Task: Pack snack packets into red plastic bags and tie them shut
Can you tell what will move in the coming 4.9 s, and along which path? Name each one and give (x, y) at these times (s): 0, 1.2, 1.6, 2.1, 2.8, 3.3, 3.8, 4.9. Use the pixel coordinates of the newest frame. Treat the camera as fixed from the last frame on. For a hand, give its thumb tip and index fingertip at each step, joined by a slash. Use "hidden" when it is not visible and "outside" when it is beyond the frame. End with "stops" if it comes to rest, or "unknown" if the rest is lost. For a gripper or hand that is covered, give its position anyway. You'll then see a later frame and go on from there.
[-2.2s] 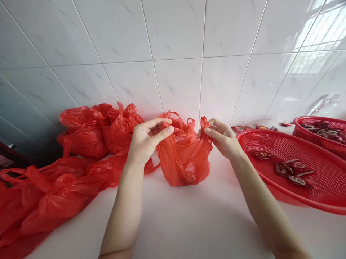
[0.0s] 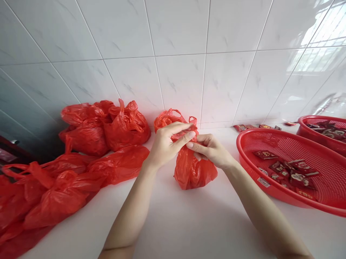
red plastic bag: (195, 167) (199, 167) (196, 165) (194, 164) (190, 164) (189, 161) (197, 161) (127, 179)
left hand: (193, 133)/(194, 128) (201, 151)/(203, 131) (201, 142)/(201, 147) (197, 135)/(198, 136) (182, 132)/(179, 131) (180, 125)/(175, 127) (200, 138)/(198, 125) (148, 155)/(140, 165)
right hand: (188, 143)/(196, 153) (196, 140)/(197, 148) (200, 136)/(199, 137) (198, 145)/(195, 146) unknown

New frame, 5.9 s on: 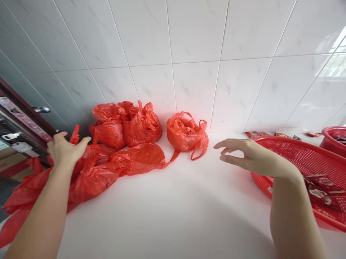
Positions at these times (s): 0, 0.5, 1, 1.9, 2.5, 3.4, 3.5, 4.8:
red plastic bag: hidden hidden (186, 131) (193, 131) (187, 134) (178, 116) (171, 111) (210, 133)
right hand: (221, 156)/(213, 149) (217, 165)/(210, 154) (215, 163)/(208, 154) (200, 168)/(193, 147) (200, 165)/(195, 148) (192, 165)/(194, 143) (190, 166)/(191, 145) (225, 129)/(223, 131)

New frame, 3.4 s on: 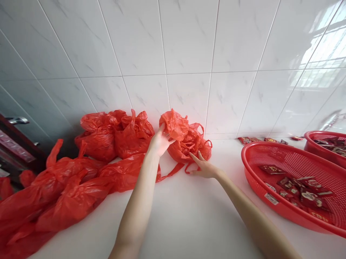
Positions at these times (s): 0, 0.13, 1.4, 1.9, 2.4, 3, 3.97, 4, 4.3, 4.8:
red plastic bag: (174, 125) (167, 121) (207, 142) (206, 149) (200, 162) (199, 179) (203, 194) (203, 194) (194, 183) (193, 181)
left hand: (166, 119)/(175, 120) (163, 116)/(174, 117) (187, 127)/(185, 138) (188, 149)/(176, 148) (187, 161)/(185, 155) (195, 161)/(202, 163) (188, 185)/(195, 193) (188, 185)/(195, 193) (182, 184)/(181, 188) (185, 192)/(188, 178)
right hand: (190, 175)/(191, 152) (187, 176)/(187, 153) (221, 138)/(219, 139) (224, 139)/(225, 139) (198, 166)/(195, 172) (214, 187)/(198, 184) (211, 178)/(203, 180) (211, 176)/(204, 181) (208, 175)/(206, 180) (198, 178)/(204, 176)

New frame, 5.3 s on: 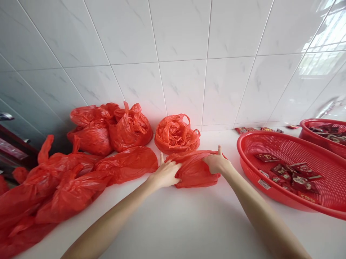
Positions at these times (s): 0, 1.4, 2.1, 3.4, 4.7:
red plastic bag: (195, 170) (200, 168) (200, 168) (200, 168) (202, 173)
handful of snack packets: hidden (279, 172) (275, 168) (233, 162) (199, 173)
left hand: (179, 179)/(182, 172) (211, 211)/(216, 217) (212, 211)/(215, 216) (211, 209)/(218, 212) (175, 170)/(180, 162)
right hand: (216, 169)/(206, 166) (283, 186)/(274, 163) (275, 170)/(264, 167) (221, 161)/(213, 156) (237, 158)/(221, 145)

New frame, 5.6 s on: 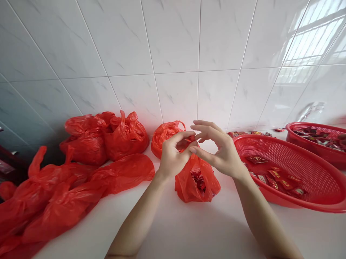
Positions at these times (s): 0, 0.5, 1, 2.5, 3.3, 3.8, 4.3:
red plastic bag: (197, 178) (182, 164) (190, 162) (193, 166) (198, 173) (199, 173) (198, 160)
left hand: (200, 142)/(197, 135) (174, 130)/(171, 122) (171, 144)/(173, 131) (181, 147)/(184, 138) (180, 166)/(184, 140) (186, 157)/(185, 144) (170, 129)/(157, 141)
right hand: (192, 149)/(188, 130) (191, 143)/(191, 149) (201, 132)/(195, 138) (197, 136)/(198, 139) (215, 176)/(195, 158) (223, 170)/(211, 162) (217, 127)/(222, 140)

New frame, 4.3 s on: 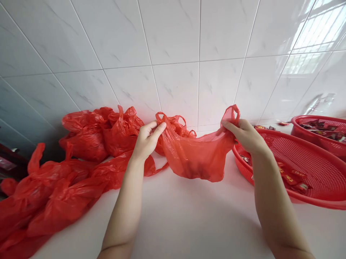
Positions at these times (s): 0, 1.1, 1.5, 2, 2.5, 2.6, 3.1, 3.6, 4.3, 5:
red plastic bag: (198, 156) (186, 161) (189, 150) (190, 152) (190, 159) (190, 160) (188, 156) (194, 167) (196, 168) (185, 171)
left hand: (169, 123)/(155, 137) (176, 124)/(177, 127) (156, 117)/(153, 127) (154, 118)/(151, 128) (158, 121)/(156, 137) (158, 121)/(158, 137) (170, 125)/(173, 119) (184, 137)/(188, 134) (193, 140)/(187, 156) (186, 132)/(189, 144)
right hand: (218, 121)/(224, 134) (193, 139)/(192, 143) (209, 117)/(210, 127) (213, 116)/(216, 126) (204, 119)/(205, 129) (203, 121)/(205, 130) (202, 122)/(204, 132) (189, 144)/(191, 148) (199, 148)/(191, 147) (192, 144)/(186, 148)

